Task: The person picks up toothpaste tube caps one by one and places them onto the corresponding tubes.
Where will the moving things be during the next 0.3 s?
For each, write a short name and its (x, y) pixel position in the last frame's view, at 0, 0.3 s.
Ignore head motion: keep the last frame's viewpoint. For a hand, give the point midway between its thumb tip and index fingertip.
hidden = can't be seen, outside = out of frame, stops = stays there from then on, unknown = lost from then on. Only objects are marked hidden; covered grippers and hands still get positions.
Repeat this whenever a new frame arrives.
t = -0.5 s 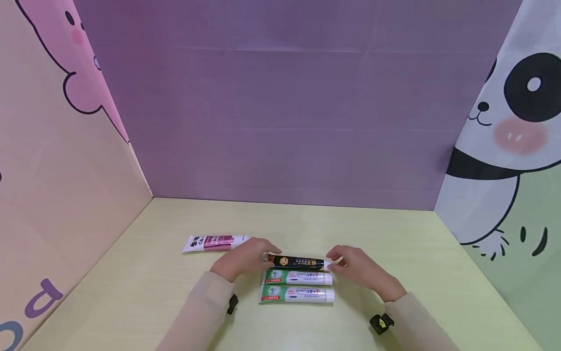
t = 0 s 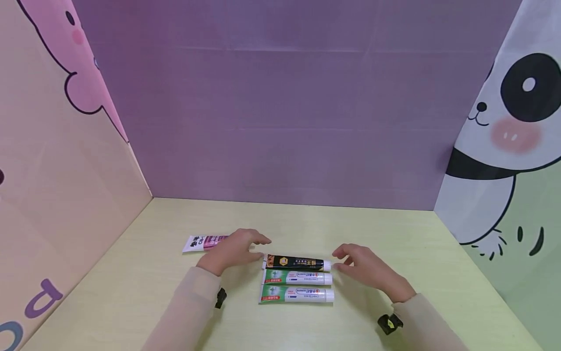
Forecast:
left hand: (259, 247) (247, 242)

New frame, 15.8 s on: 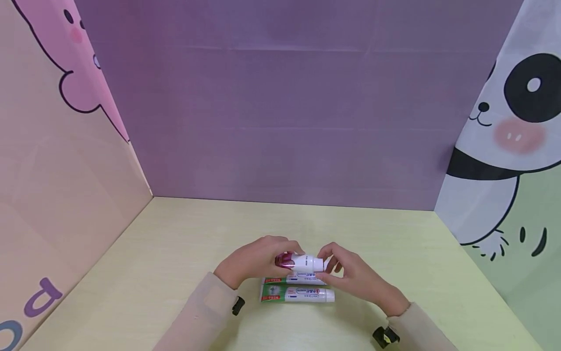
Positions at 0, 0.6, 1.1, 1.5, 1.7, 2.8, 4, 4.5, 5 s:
white and pink toothpaste tube: (285, 261) (285, 262) (286, 262) (286, 263) (286, 262) (286, 261) (294, 258) (293, 247) (293, 242)
small white toothpaste cap: (319, 264) (320, 265) (320, 265) (320, 265) (321, 265) (322, 262) (335, 259) (332, 248) (330, 243)
right hand: (310, 265) (310, 266) (309, 267) (310, 265) (310, 264) (310, 262) (323, 257) (320, 248) (318, 242)

